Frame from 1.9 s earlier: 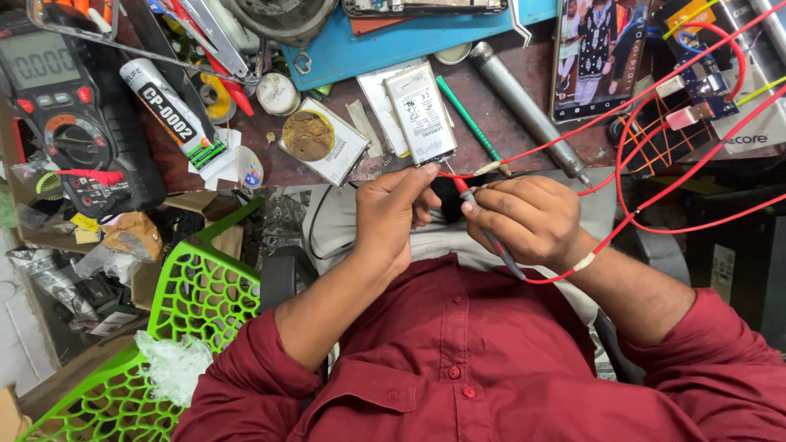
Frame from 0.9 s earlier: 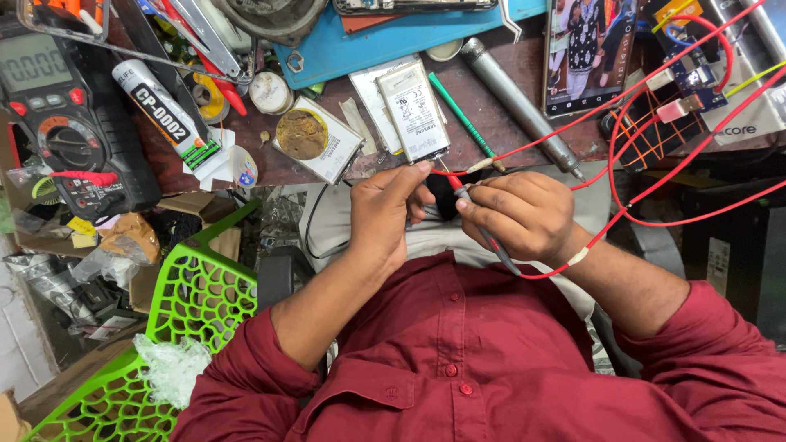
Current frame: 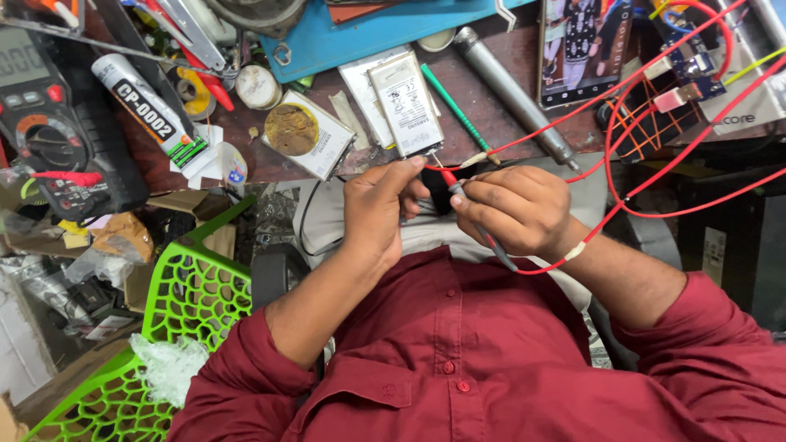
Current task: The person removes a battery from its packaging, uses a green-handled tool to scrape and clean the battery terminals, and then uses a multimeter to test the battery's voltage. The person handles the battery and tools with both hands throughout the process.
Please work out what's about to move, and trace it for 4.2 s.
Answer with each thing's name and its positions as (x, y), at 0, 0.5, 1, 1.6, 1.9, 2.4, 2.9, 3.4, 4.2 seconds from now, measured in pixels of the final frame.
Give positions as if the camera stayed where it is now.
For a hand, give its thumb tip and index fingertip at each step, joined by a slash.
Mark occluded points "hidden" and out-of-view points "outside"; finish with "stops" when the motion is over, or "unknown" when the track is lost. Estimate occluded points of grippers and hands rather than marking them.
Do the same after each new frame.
red and grey multimeter probe: (474, 219) (475, 221) (472, 223) (473, 221) (476, 219) (475, 227) (474, 224) (541, 182) (508, 198)
right hand: (460, 200)/(458, 199) (458, 204)/(456, 201) (458, 207)/(455, 202) (457, 205)/(457, 202) (460, 205)/(458, 199) (458, 209)/(456, 206) (463, 208)/(458, 205) (524, 159)/(521, 143) (490, 174)/(485, 161)

